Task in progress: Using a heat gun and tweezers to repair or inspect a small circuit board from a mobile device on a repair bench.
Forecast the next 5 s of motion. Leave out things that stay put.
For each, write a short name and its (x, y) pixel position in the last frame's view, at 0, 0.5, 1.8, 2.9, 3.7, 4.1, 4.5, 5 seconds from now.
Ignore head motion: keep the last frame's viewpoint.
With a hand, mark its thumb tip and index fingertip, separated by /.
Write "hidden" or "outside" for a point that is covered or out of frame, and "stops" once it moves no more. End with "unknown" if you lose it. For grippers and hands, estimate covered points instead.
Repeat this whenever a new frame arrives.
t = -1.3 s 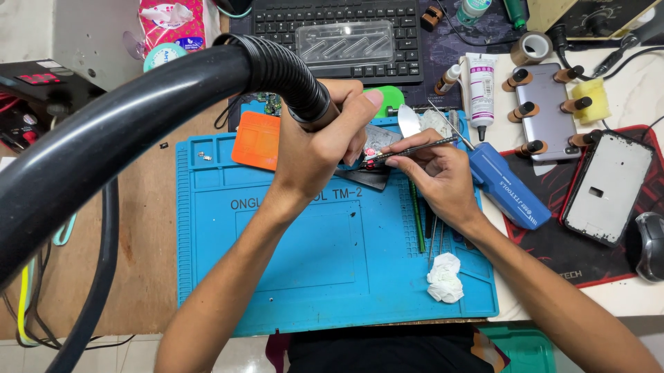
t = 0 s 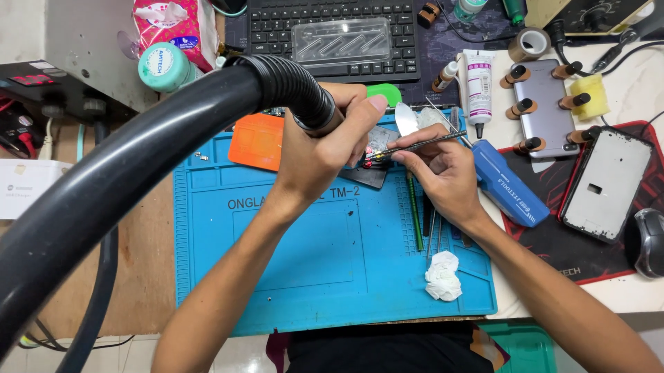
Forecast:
black hot air gun with hose: (314, 108) (316, 111) (310, 106) (299, 107) stops
metal tweezers: (417, 145) (418, 145) (415, 146) (415, 199) (392, 205) stops
right hand: (398, 152)/(400, 141) (400, 152)/(400, 141) (395, 154)/(395, 144) (406, 194)/(404, 188) (385, 203)/(385, 196) stops

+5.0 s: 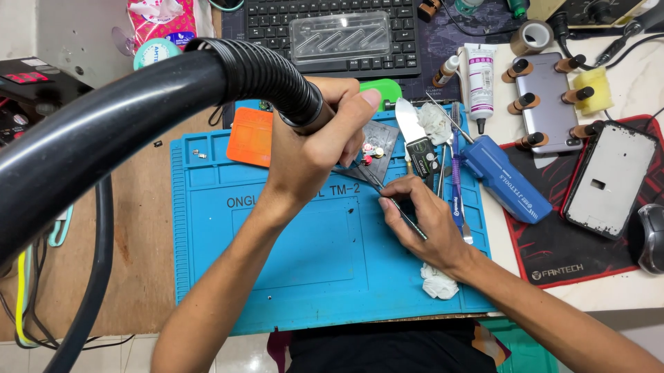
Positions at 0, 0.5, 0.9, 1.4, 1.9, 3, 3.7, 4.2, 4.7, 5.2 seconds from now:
black hot air gun with hose: (301, 104) (302, 102) (301, 102) (300, 101) (303, 103) (306, 104) (314, 106) stops

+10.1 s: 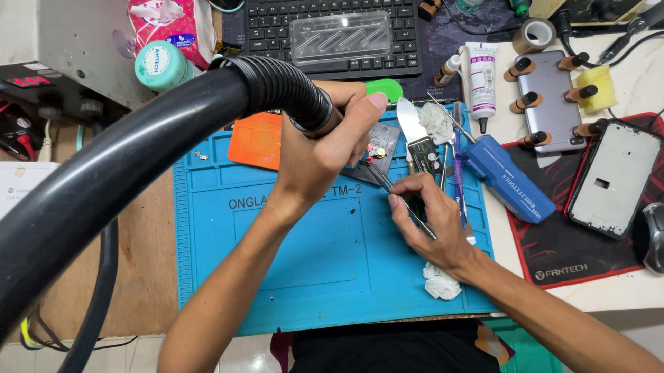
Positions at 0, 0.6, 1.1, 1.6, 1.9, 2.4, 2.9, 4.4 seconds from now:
metal tweezers: (402, 200) (399, 199) (400, 200) (429, 167) (436, 138) (423, 139) (419, 142) (417, 142)
right hand: (393, 196)/(393, 190) (392, 197)/(391, 189) (392, 197)/(392, 190) (417, 168)/(418, 149) (418, 144)/(411, 132) (407, 146)/(406, 135) (400, 150)/(401, 138) (399, 151)/(398, 138)

